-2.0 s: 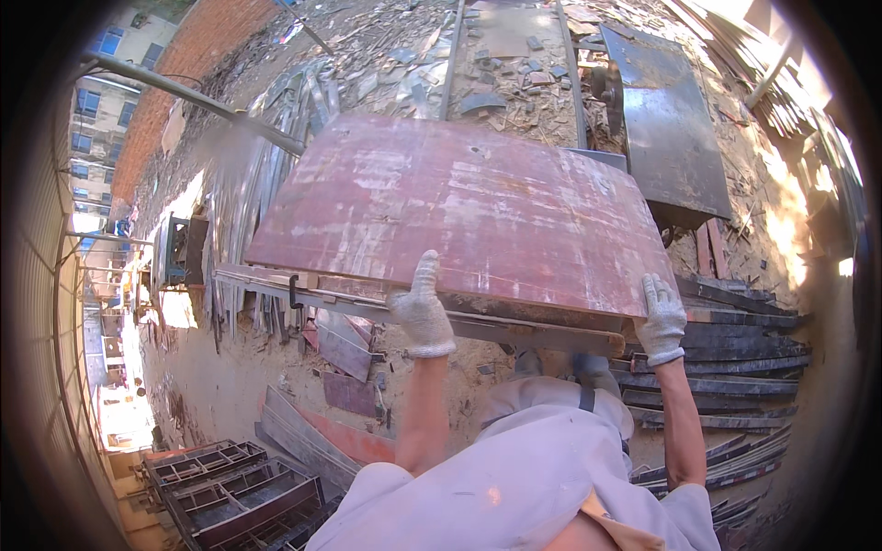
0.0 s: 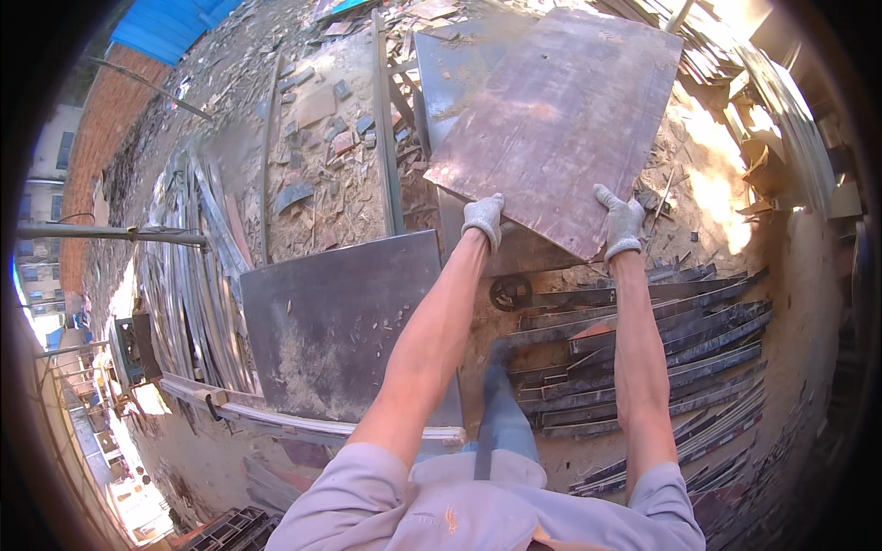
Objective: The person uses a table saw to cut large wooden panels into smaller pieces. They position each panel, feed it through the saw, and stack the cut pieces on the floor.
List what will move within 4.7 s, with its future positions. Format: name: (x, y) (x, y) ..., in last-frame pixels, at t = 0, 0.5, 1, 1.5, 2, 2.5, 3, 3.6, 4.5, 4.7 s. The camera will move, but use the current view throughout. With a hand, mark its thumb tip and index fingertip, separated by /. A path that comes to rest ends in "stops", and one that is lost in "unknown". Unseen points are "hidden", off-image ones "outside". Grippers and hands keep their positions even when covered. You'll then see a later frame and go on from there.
large reddish plywood panel: (558, 131) (564, 147) (553, 146) (592, 239) (581, 276) (347, 376) (304, 355) (280, 357) (298, 341) (260, 348)
left hand: (497, 194)/(500, 197) (467, 208)/(470, 208) (446, 186)/(439, 192) (468, 321)/(479, 324) (486, 374)/(496, 381) (316, 428)/(329, 409) (311, 399)/(307, 396) (288, 418)/(297, 422) (348, 507)/(354, 507) (352, 520)/(358, 519)
right hand: (596, 187)/(604, 182) (569, 210)/(588, 202) (541, 215)/(557, 218) (577, 352)/(606, 333) (488, 461)/(515, 454) (450, 490)/(439, 475) (441, 405)/(460, 374) (383, 400)/(405, 388) (418, 381)/(446, 374) (365, 393)/(379, 383)

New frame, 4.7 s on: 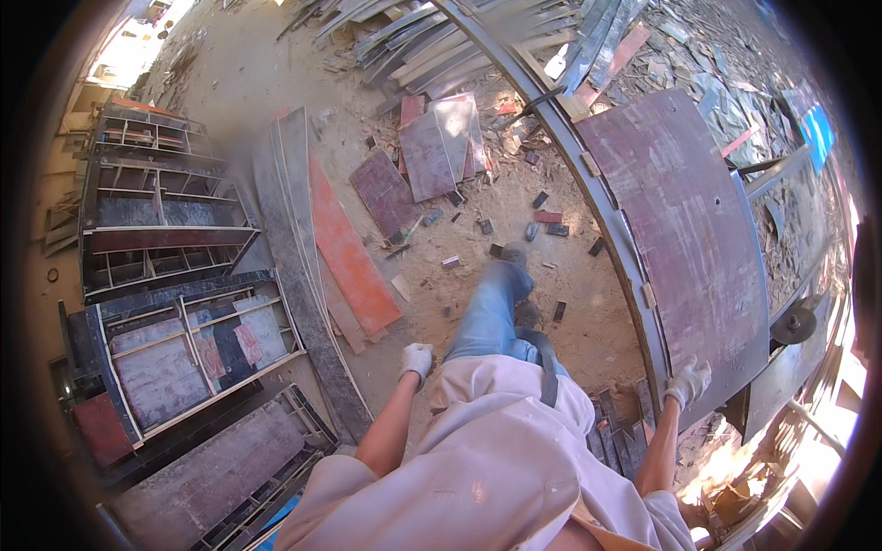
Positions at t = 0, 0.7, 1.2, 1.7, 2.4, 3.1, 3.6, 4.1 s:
small reddish plywood panel with blue back: (431, 152) (431, 152) (422, 157) (377, 157) (548, 230) (725, 422) (710, 372) (706, 364)
left hand: (430, 343)/(433, 347) (402, 251)/(403, 251) (384, 244)/(384, 242) (335, 219)/(364, 233) (559, 284)/(565, 309) (682, 382)/(689, 364) (663, 399)/(681, 369) (634, 410)/(672, 378)
right hand: (689, 354)/(699, 363) (473, 212)/(478, 221) (440, 192)/(450, 206) (386, 200)/(396, 209) (466, 393)/(516, 376) (701, 448)/(702, 450) (686, 406)/(692, 410) (684, 406)/(689, 409)

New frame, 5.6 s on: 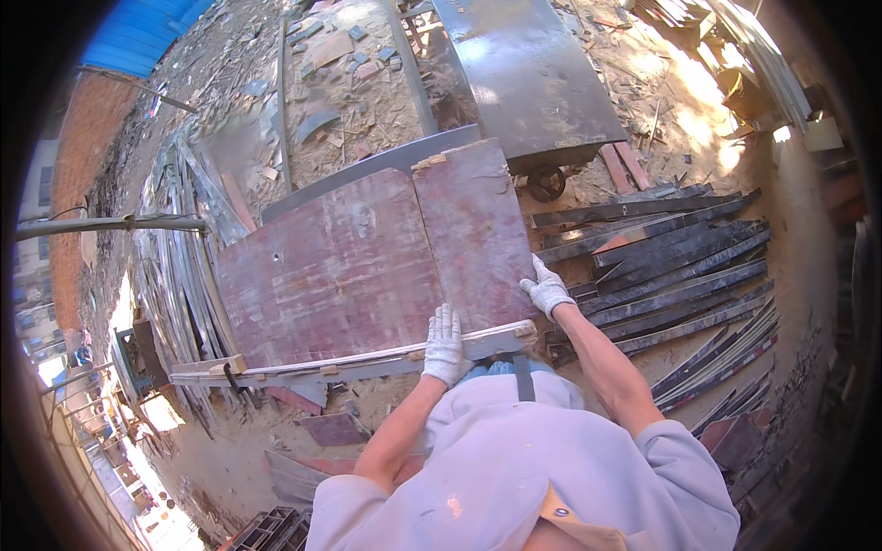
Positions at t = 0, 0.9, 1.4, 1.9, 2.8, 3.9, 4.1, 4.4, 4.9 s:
dark sliding saw table with fence: (386, 262) (386, 262) (382, 250) (383, 244) (383, 234) (385, 224) (381, 232) (381, 235) (381, 251)
thin plywood offcut strip: hidden hidden hidden hidden hidden (535, 177) (484, 33) stops
left hand: (473, 356)/(454, 311) (469, 354)/(453, 309) (465, 347)/(450, 303) (465, 340)/(451, 296) (461, 333)/(448, 291) (464, 328)/(448, 281) (458, 329)/(444, 287) (463, 331)/(451, 291) (465, 273)/(425, 266)
right hand: (522, 283)/(533, 253) (534, 300)/(543, 276) (537, 309)/(535, 282) (539, 294)/(536, 272) (537, 285)/(534, 264) (571, 271)/(582, 264) (578, 323)/(577, 327) (560, 332)/(563, 332) (547, 272)/(550, 282)

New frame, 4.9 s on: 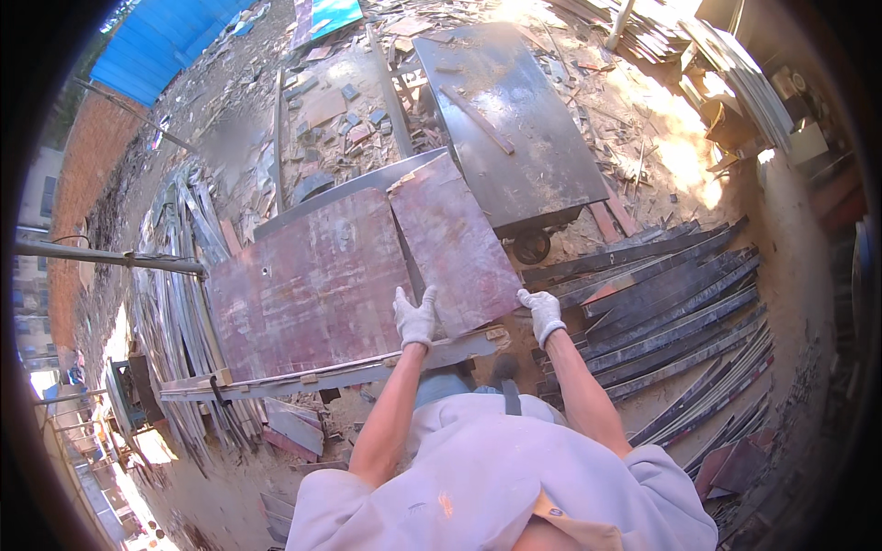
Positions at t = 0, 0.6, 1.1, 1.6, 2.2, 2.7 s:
large reddish plywood panel: (311, 287) (311, 287) (311, 287) (311, 287) (311, 287) (329, 286)
small reddish plywood panel with blue back: (455, 245) (521, 168) (517, 135) (486, 140) (364, 294) (281, 298)
left hand: (438, 291)/(403, 288) (506, 184)/(510, 190) (505, 149)/(508, 154) (468, 148)/(466, 157) (335, 306)/(326, 306) (280, 314)/(264, 316)
right hand: (518, 290)/(522, 300) (561, 207)/(570, 211) (559, 163)/(568, 166) (507, 175)/(519, 188) (453, 290)/(469, 280) (400, 288)/(435, 288)

